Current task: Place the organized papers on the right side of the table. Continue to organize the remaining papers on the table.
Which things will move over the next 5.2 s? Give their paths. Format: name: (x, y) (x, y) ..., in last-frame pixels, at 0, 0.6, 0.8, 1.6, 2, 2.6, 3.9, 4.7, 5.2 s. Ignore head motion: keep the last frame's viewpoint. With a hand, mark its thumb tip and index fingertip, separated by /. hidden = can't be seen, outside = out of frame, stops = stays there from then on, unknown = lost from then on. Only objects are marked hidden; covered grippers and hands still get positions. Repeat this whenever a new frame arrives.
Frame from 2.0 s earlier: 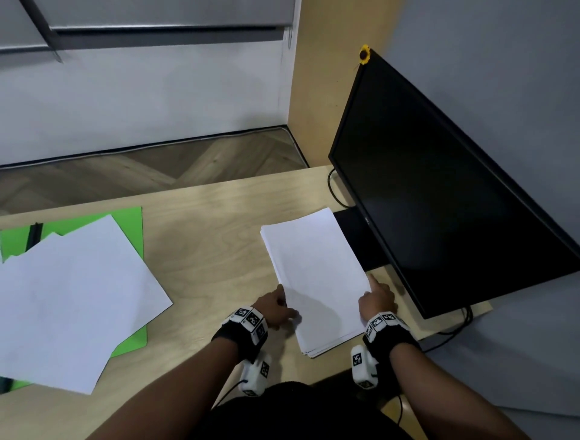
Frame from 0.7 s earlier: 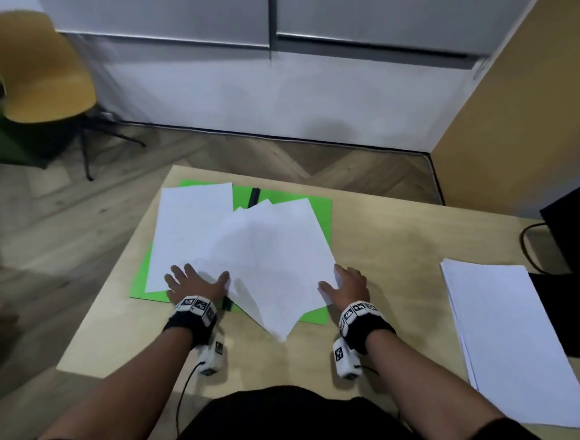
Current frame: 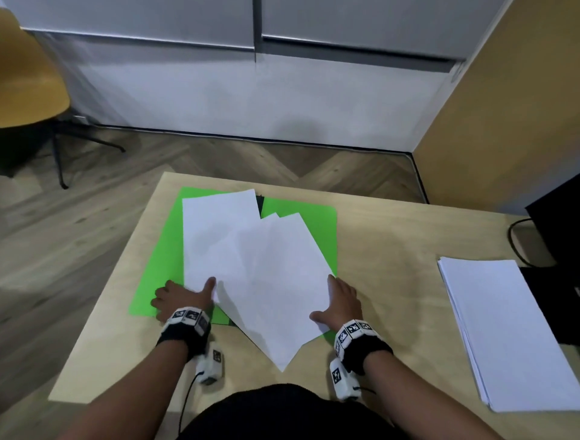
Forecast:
loose white paper sheets: (259, 270) (266, 281) (266, 283) (273, 286) (270, 286) (270, 286) (329, 305) (396, 302) (505, 308)
left hand: (216, 281)/(175, 290) (235, 294)/(198, 290) (231, 289)/(204, 288) (249, 273)/(226, 273) (253, 274)/(217, 275) (257, 289)/(240, 289) (266, 304)/(269, 290) (359, 293)/(363, 280) (458, 313)/(447, 300)
right hand: (312, 313)/(332, 276) (320, 322)/(333, 290) (326, 323)/(326, 291) (332, 332)/(313, 299) (303, 308)/(327, 278) (296, 307)/(315, 292) (357, 319)/(367, 318) (404, 325)/(406, 320) (523, 322)/(533, 302)

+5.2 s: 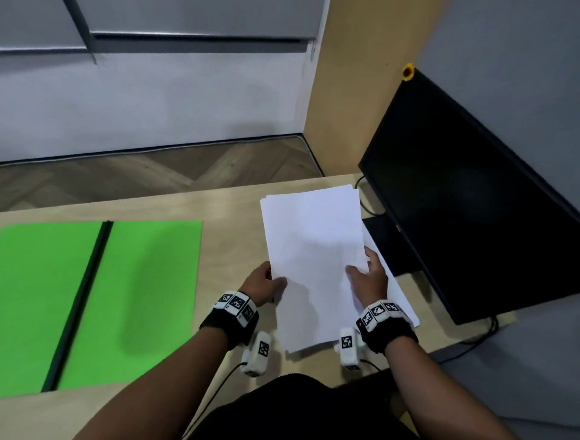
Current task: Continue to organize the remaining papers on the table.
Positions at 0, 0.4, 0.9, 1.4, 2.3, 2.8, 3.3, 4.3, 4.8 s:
stack of white paper: (397, 295) (373, 293) (344, 291) (328, 296) (254, 278) (284, 245) (284, 251) (288, 241) (286, 248)
loose white paper sheets: (314, 265) (347, 282) hidden hidden hidden hidden hidden hidden hidden
left hand: (287, 281)/(284, 271) (323, 266)/(314, 263) (313, 275)/(299, 272) (311, 283)/(289, 285) (224, 300)/(224, 303) (231, 264)/(235, 262) (242, 272)/(235, 250) (252, 255)/(243, 241) (246, 247)/(233, 225)
right hand: (349, 269)/(355, 249) (384, 266)/(383, 258) (385, 272)/(389, 270) (349, 288)/(368, 288) (290, 304)/(286, 287) (298, 273)/(307, 261) (304, 272)/(317, 256) (313, 251)/(324, 235) (312, 249)/(326, 236)

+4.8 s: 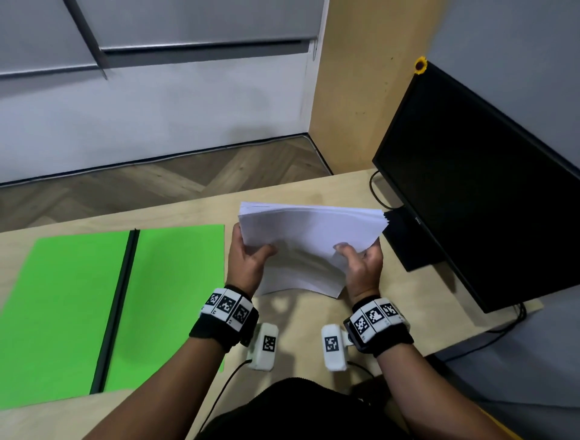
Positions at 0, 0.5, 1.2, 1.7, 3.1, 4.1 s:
stack of white paper: (308, 247) (305, 240) (307, 246) (309, 248) (309, 246) (312, 231)
left hand: (276, 247)/(261, 226) (279, 249)/(260, 225) (267, 207)/(257, 203) (274, 204)/(257, 208) (264, 208)/(259, 212) (271, 256)/(270, 242)
right hand: (338, 246)/(350, 232) (336, 240)/(348, 221) (343, 236)/(357, 218) (361, 207)/(366, 209) (377, 200)/(355, 203) (333, 249)/(341, 243)

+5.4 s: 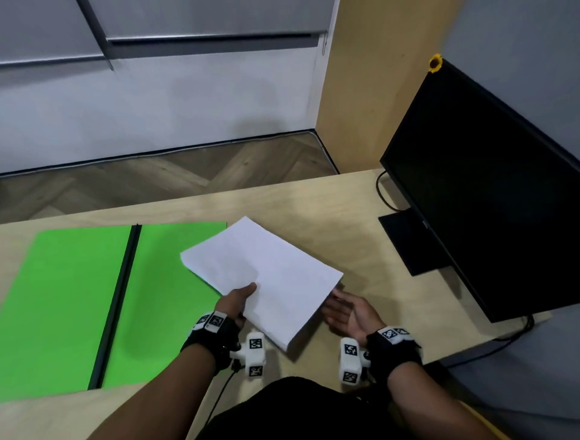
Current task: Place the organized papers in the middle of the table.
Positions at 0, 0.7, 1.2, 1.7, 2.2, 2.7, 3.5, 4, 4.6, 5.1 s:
stack of white paper: (265, 277) (312, 319) (308, 326) (308, 272) (301, 307) (300, 262) (307, 278) (306, 283) (299, 298) (297, 303)
left hand: (261, 283)/(255, 291) (259, 307)/(250, 298) (260, 325)/(256, 317) (250, 286)/(246, 269) (262, 305)/(255, 299) (252, 280)/(246, 265) (255, 293)/(250, 282) (257, 310)/(250, 295) (260, 323)/(252, 321) (261, 305)/(253, 306)
right hand: (330, 291)/(326, 296) (357, 330)/(357, 323) (356, 325)/(357, 325) (364, 279)/(363, 267) (345, 305)/(343, 294) (340, 283)/(346, 276) (346, 289)/(355, 281) (344, 306)/(353, 295) (343, 322)/(344, 319) (340, 310)/(348, 317)

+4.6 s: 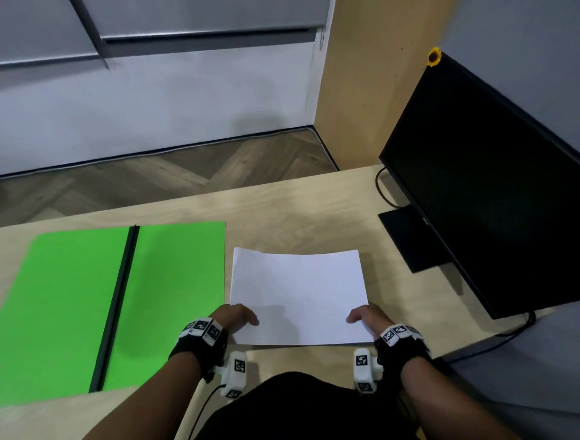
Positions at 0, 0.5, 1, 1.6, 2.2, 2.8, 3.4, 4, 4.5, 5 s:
stack of white paper: (299, 298) (297, 302) (298, 297) (300, 278) (292, 309) (298, 232) (306, 269) (305, 270) (306, 305) (304, 302)
left hand: (260, 323)/(252, 321) (261, 305)/(253, 306) (256, 308)/(249, 298) (255, 290)/(253, 292) (246, 327)/(239, 323) (242, 255)/(239, 249) (258, 290)/(251, 273) (262, 298)/(248, 289) (265, 317)/(258, 309) (260, 307)/(253, 289)
right hand: (344, 320)/(344, 317) (340, 309)/(349, 315) (340, 307)/(344, 302) (345, 292)/(345, 289) (341, 315)/(339, 310) (356, 251)/(365, 241) (355, 278)/(359, 272) (355, 287)/(358, 277) (352, 314)/(353, 312) (338, 317)/(341, 313)

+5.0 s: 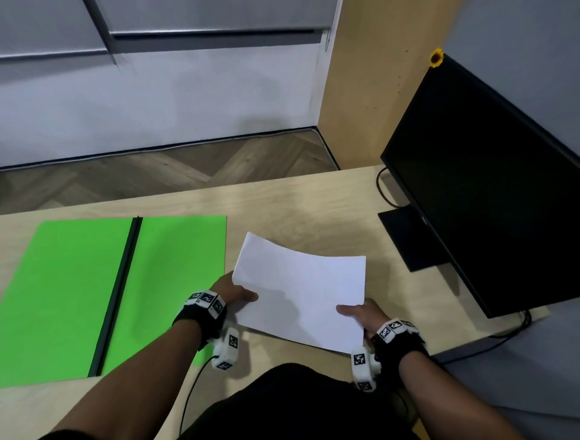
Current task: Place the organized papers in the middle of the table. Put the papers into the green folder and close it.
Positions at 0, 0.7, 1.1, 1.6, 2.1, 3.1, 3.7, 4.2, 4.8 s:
stack of white paper: (302, 296) (301, 264) (295, 261) (282, 251) (268, 220) (211, 269) (201, 316) (197, 211) (211, 259)
green folder with black spine: (118, 292) (113, 294) (129, 299) (134, 300) (136, 303) (108, 308) stops
left hand: (258, 299)/(252, 282) (162, 317)/(147, 289) (202, 320)/(176, 290) (159, 320)/(129, 296) (165, 313)/(135, 303) (185, 266)/(181, 262) (180, 308)/(172, 297) (165, 254)/(159, 234) (175, 294)/(175, 267)
right hand: (335, 311)/(338, 308) (311, 298)/(315, 296) (308, 295)/(317, 298) (292, 278)/(302, 274) (276, 256)/(288, 245) (225, 299)/(235, 286) (213, 336)/(225, 331) (231, 247)/(231, 237) (233, 284)/(240, 274)

